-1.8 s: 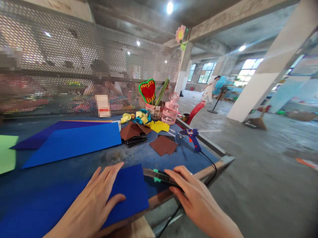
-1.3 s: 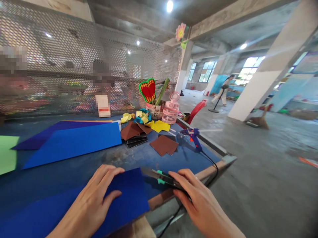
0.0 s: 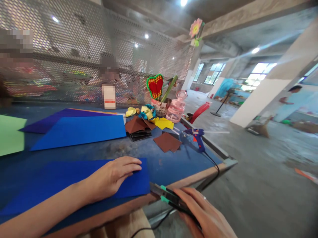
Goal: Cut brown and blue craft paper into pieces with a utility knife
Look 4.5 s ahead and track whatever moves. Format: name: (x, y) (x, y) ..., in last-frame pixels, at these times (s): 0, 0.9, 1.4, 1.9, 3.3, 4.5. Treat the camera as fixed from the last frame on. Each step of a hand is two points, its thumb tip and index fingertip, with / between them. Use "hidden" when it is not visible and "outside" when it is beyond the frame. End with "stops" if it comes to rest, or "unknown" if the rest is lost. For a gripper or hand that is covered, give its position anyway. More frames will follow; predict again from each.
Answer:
black and green utility knife: (178, 203) (169, 226) (173, 219) (174, 215) (166, 220) (158, 228)
left hand: (129, 171)/(142, 170) (136, 187)/(150, 176) (136, 183)/(150, 176) (138, 190)/(154, 182) unknown
right hand: (186, 211)/(173, 191) (169, 217)/(165, 231) (170, 212)/(173, 227) (167, 206)/(170, 218) (161, 211)/(166, 230) (152, 217)/(157, 234)

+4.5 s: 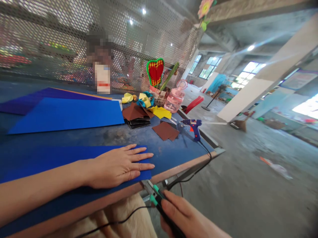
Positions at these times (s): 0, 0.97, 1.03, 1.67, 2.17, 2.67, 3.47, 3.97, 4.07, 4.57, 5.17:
black and green utility knife: (162, 208) (157, 210) (155, 210) (153, 211) (156, 201) (161, 201) (167, 193) (166, 193) (166, 193) (165, 191) (163, 196)
folded dark blue paper strip: (82, 169) (82, 169) (81, 169) (81, 169) (76, 187) (77, 189) (87, 182) stops
left hand: (142, 175)/(155, 168) (142, 176)/(155, 168) (142, 176)/(155, 168) (141, 173)/(155, 165) (124, 159)/(122, 139) (131, 151)/(129, 141) (142, 166)/(157, 159) (142, 168)/(158, 163) stops
right hand: (158, 199)/(160, 213) (153, 200)/(154, 214) (152, 201)/(153, 214) (149, 204)/(146, 216) (153, 194)/(148, 202) (157, 193)/(152, 198) (162, 184)/(159, 193) (162, 184)/(160, 196) (163, 185)/(160, 195) (160, 184)/(161, 197) (159, 190)/(158, 201)

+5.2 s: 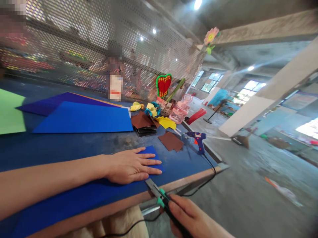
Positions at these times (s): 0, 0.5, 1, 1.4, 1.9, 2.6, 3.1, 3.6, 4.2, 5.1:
black and green utility knife: (169, 207) (167, 209) (164, 211) (160, 211) (157, 216) (152, 217) (155, 214) (153, 216) (157, 205) (162, 209)
right hand: (166, 200)/(163, 213) (164, 199)/(163, 215) (162, 203)/(162, 220) (157, 203)/(156, 218) (154, 207)/(155, 227) (150, 210)/(151, 227) (150, 203)/(152, 220) (150, 206)/(149, 221) (153, 197)/(149, 205) (160, 200)/(157, 213)

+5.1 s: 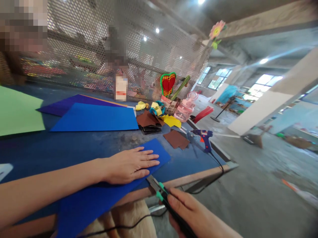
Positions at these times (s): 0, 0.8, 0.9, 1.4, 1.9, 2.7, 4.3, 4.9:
black and green utility knife: (169, 204) (177, 205) (176, 205) (169, 208) (169, 214) (164, 219) (156, 212) (160, 210)
folded dark blue paper strip: (112, 178) (113, 178) (115, 178) (115, 177) (115, 177) (115, 178) (118, 177) (123, 174)
left hand: (150, 176)/(161, 164) (150, 169)/(157, 164) (147, 172)/(157, 165) (145, 178)/(159, 173) (145, 178)/(159, 173) (145, 178)/(158, 173) (146, 175)/(159, 170) (150, 174)/(161, 167)
right hand: (166, 194)/(164, 207) (170, 188)/(165, 200) (168, 190)/(164, 201) (164, 198)/(163, 212) (163, 204)/(163, 218) (160, 208)/(159, 224) (154, 204)/(151, 218) (158, 199)/(155, 212)

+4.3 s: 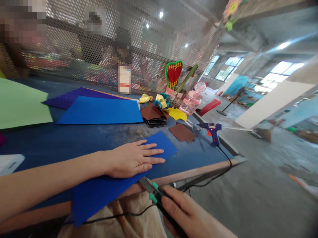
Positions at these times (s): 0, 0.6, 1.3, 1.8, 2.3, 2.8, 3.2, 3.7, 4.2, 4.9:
black and green utility knife: (163, 204) (167, 202) (167, 202) (168, 204) (168, 205) (167, 210) (163, 208) (158, 212) (154, 216) (150, 217)
folded dark blue paper strip: (124, 169) (129, 166) (128, 167) (128, 167) (128, 168) (129, 168) stops
right hand: (161, 196)/(158, 208) (165, 191)/(162, 203) (164, 193)/(162, 206) (164, 196)/(163, 208) (163, 196)/(164, 211) (161, 201)/(162, 215) (161, 201)/(157, 212) (157, 205)/(152, 216) (153, 210)/(148, 217) (149, 212)/(141, 215)

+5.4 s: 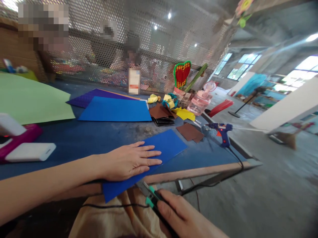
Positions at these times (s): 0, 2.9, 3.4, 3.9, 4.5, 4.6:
black and green utility knife: (158, 207) (137, 219) (140, 226) (206, 187) (204, 144) (203, 143)
folded dark blue paper strip: (141, 161) (142, 157) (142, 157) (142, 161) (144, 153) (144, 152)
left hand: (150, 170)/(163, 164) (148, 181)/(163, 164) (148, 181)/(163, 163) (149, 179)/(166, 164) (122, 175)/(128, 141) (119, 168)/(127, 137)
right hand: (158, 202)/(149, 203) (135, 218)/(130, 224) (134, 232)/(132, 237) (204, 190)/(191, 179) (202, 144)/(204, 139) (197, 143)/(198, 136)

